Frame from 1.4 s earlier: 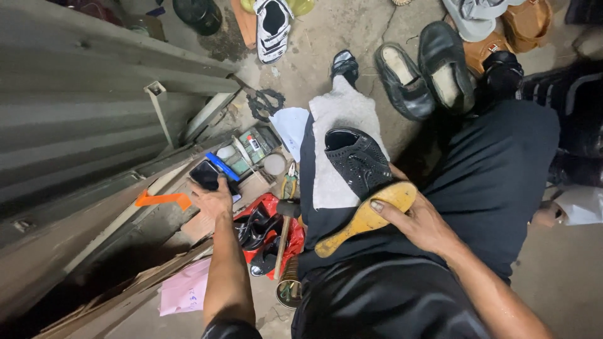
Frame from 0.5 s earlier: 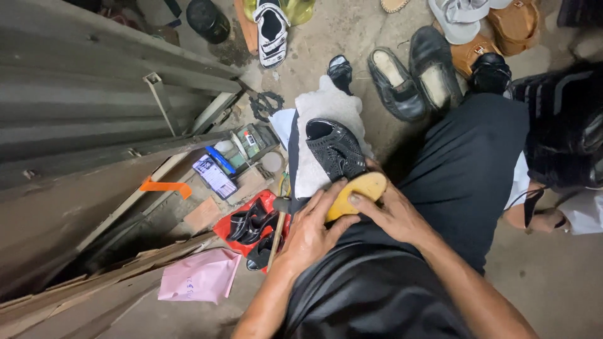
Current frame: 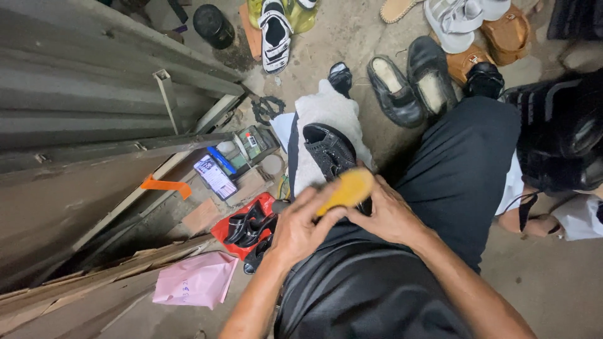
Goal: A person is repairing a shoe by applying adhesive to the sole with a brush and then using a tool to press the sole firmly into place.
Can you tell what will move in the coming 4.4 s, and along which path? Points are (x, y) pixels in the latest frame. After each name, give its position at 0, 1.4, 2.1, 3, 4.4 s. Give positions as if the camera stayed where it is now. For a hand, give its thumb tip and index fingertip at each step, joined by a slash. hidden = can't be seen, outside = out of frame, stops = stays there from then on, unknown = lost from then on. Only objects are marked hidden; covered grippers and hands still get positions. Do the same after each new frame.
yellow wooden shoe brush: (346, 191) (330, 138) (323, 139) (297, 124) (341, 157)
black studded sandal: (332, 153) (352, 166) (350, 164) (344, 158) (351, 140)
left hand: (339, 206)/(333, 180) (326, 154)/(317, 129) (313, 147)/(307, 130) (307, 142)/(299, 128) (338, 180)/(330, 152)
right hand: (342, 213)/(354, 169) (352, 182)/(350, 159) (344, 167)/(361, 147) (346, 163)/(361, 146) (372, 123)/(361, 113)

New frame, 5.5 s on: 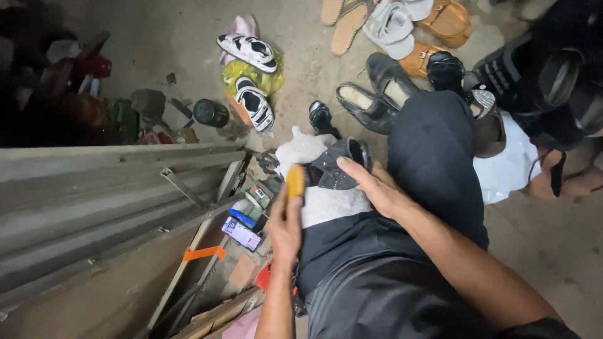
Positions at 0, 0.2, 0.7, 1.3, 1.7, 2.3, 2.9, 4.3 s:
yellow wooden shoe brush: (295, 184) (307, 194) (285, 186) (309, 196) (295, 197) (322, 205) (269, 199) (294, 319)
black studded sandal: (337, 166) (339, 171) (339, 188) (341, 198) (336, 208) (341, 203) (335, 197) hidden
left hand: (297, 200)/(284, 186) (303, 205)/(290, 187) (292, 200)/(280, 183) (300, 211)/(288, 194) (298, 211)/(288, 193) (314, 221)/(311, 204) (277, 211)/(264, 200) (300, 305)/(302, 315)
right hand: (337, 158)/(348, 159) (328, 169)/(340, 168) (343, 203)/(341, 163) (353, 214)/(344, 180) (360, 221)/(332, 192) (368, 219)/(340, 188) (354, 206)/(354, 188) (416, 107)/(425, 93)

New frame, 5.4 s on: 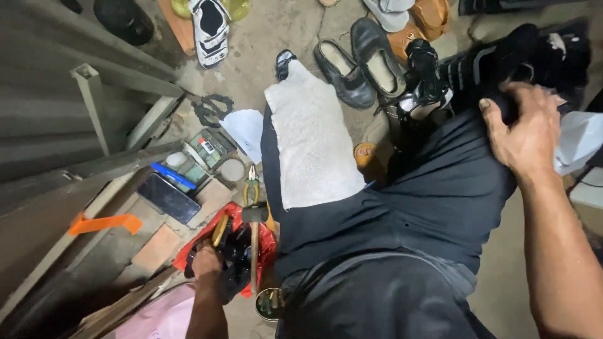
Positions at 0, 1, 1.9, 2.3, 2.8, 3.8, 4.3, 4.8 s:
yellow wooden shoe brush: (220, 231) (216, 270) (251, 53) (246, 148) (253, 140) (253, 140) hidden hidden
glossy black block-heel shoe: (231, 250) (316, 222) (403, 101) (373, 108) (359, 103) (362, 87) (364, 73) (364, 76)
rubber mallet with wooden handle: (254, 226) (254, 226) (254, 226) (254, 226) (264, 207) (253, 156) (343, 129) (335, 120)
left hand: (214, 250)/(213, 242) (264, 272)/(194, 224) (280, 87)/(278, 102) (259, 169)/(257, 172) (249, 213)/(254, 228) (259, 174)/(259, 180) (330, 158)/(333, 141) (326, 145)/(321, 148)
right hand: (486, 103)/(502, 90) (465, 117)/(477, 79) (414, 129)/(434, 86) (392, 136)/(401, 100) (363, 148)/(384, 111) (365, 137)/(379, 85) (359, 130)/(365, 74) (359, 127)/(360, 75)

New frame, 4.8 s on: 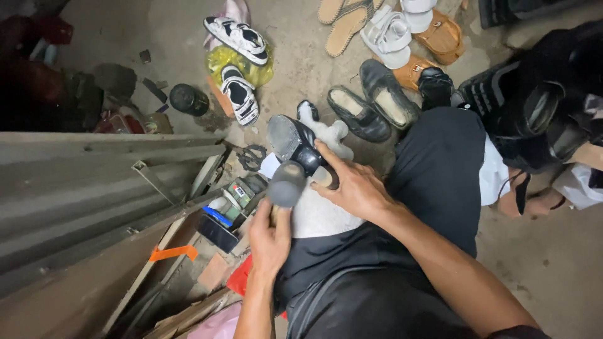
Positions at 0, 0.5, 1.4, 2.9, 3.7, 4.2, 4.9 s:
glossy black block-heel shoe: (301, 151) (302, 151) (309, 163) (318, 178) stops
rubber mallet with wooden handle: (285, 186) (279, 199) (245, 194) (227, 185) (231, 176) (234, 172) (253, 165)
left hand: (283, 205)/(283, 206) (282, 223)/(282, 218) (258, 207)/(263, 229) (253, 192)/(267, 203) unknown
right hand: (315, 186)/(317, 140) (314, 188)/(317, 140) (331, 194)/(323, 154) (339, 204)/(327, 164) stops

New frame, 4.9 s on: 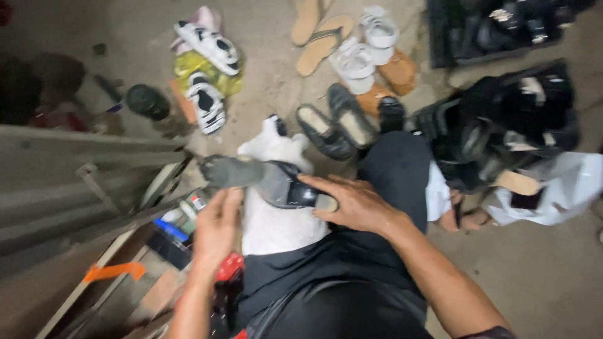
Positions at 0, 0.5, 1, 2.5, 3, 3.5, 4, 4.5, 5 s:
glossy black block-heel shoe: (290, 188) (296, 186) (299, 186) (314, 172) (305, 173) (296, 173) (293, 168) stops
rubber mallet with wooden handle: (232, 173) (233, 178) (234, 182) (232, 181) (231, 180) (238, 177) (258, 179) (232, 189) (238, 191)
right hand: (313, 215)/(299, 177) (314, 209)/(307, 160) (312, 198)/(326, 176) (326, 167)/(346, 147) (319, 162)/(353, 136) (315, 164)/(344, 137) (304, 156)/(331, 123) (293, 151)/(308, 136) (285, 147)/(315, 131)

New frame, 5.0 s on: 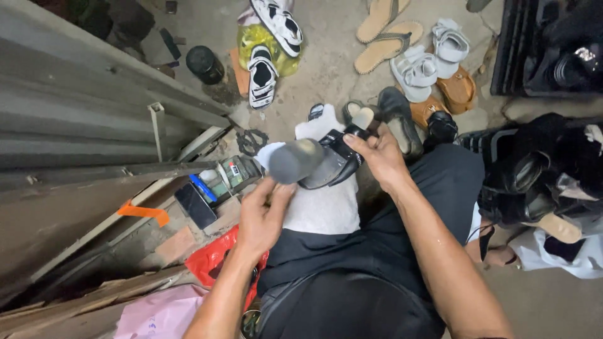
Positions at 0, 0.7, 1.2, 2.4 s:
glossy black block-heel shoe: (336, 155) (332, 167) (333, 174) (335, 165)
left hand: (291, 184)/(285, 203) (280, 189)/(283, 199) (295, 185)/(296, 195) (288, 186)/(289, 199)
right hand: (342, 134)/(369, 126) (328, 147)/(349, 122) (334, 157)/(343, 128) (324, 200)/(344, 153)

